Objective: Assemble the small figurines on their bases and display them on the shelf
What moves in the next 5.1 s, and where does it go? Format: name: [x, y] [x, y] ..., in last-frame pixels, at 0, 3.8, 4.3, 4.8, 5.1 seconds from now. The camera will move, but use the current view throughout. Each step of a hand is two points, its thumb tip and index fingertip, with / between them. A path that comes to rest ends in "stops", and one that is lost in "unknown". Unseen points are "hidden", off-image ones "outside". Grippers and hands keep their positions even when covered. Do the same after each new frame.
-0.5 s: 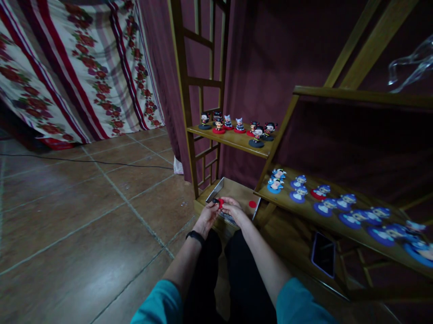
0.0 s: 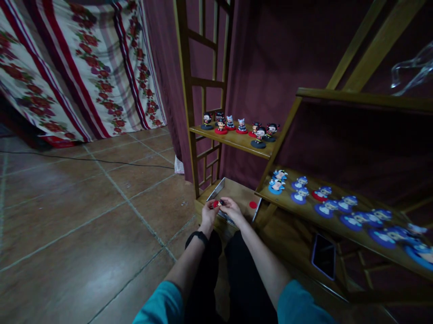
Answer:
black-haired figurine on red base: [218, 204] [226, 198] stops

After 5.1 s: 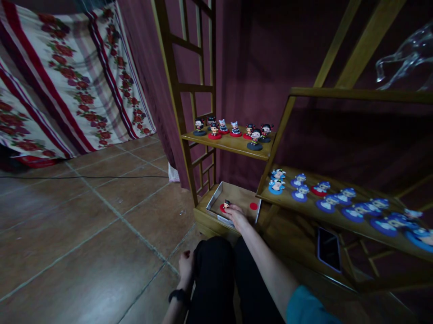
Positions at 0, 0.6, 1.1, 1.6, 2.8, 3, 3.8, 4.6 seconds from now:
left hand: [198, 249]/[197, 250] [224, 211]/[222, 209] [222, 213]/[220, 212] [222, 213]/[221, 211] [223, 213]/[221, 212] [223, 214]/[219, 211] [223, 213]/[218, 209] [221, 212]/[215, 209]

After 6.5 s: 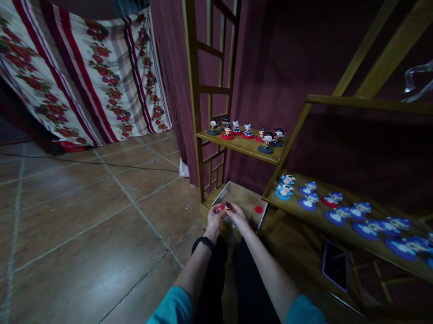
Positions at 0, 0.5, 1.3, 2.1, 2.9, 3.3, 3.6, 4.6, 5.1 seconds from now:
black-haired figurine on red base: [225, 206] [225, 207] [225, 208] [227, 209] [227, 206] [225, 207] [226, 208] [210, 181] [214, 173]
left hand: [227, 210]/[222, 207] [227, 210]/[222, 207] [225, 208]/[223, 207] [228, 209]/[227, 210] [228, 211]/[227, 208] [227, 210]/[225, 208] [227, 211]/[225, 209] [217, 185]/[208, 179] [223, 178]/[212, 174]

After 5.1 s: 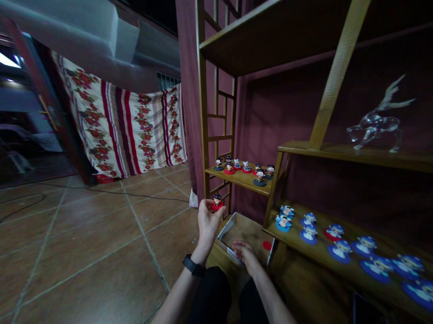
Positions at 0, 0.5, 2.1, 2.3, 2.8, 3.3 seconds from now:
black-haired figurine on red base: [217, 203] [223, 196] hidden hidden hidden [250, 173]
left hand: [224, 208]/[215, 204] [229, 200]/[220, 198] unknown

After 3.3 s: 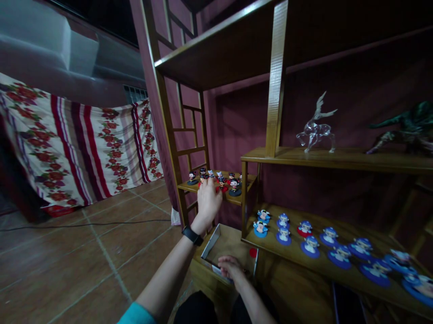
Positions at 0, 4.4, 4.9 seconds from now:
round red base: [253, 253] [253, 253] [245, 247]
right hand: [220, 263]/[220, 262] [229, 270]/[225, 270] [226, 278]/[223, 277]

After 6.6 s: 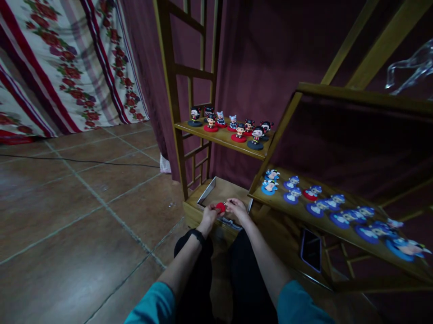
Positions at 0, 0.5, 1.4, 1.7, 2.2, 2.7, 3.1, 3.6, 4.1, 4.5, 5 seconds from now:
round red base: [221, 208] [219, 203] [220, 202] [221, 203] [222, 205] [218, 212] [218, 216] [221, 212] [221, 212] [219, 212] [218, 203]
small black-haired figurine: [228, 207] [226, 204] [226, 203] [227, 203] [227, 204] [223, 207] [219, 207] [220, 205] [220, 204] [219, 206] [221, 209]
right hand: [226, 202]/[228, 202] [225, 204]/[226, 202] [225, 204]/[225, 201] [226, 204]/[225, 201] [227, 204]/[225, 201] [222, 209]/[219, 202] [220, 210]/[219, 206] [222, 209]/[220, 206] [221, 209]/[221, 206] [222, 210]/[221, 203] [221, 208]/[220, 200]

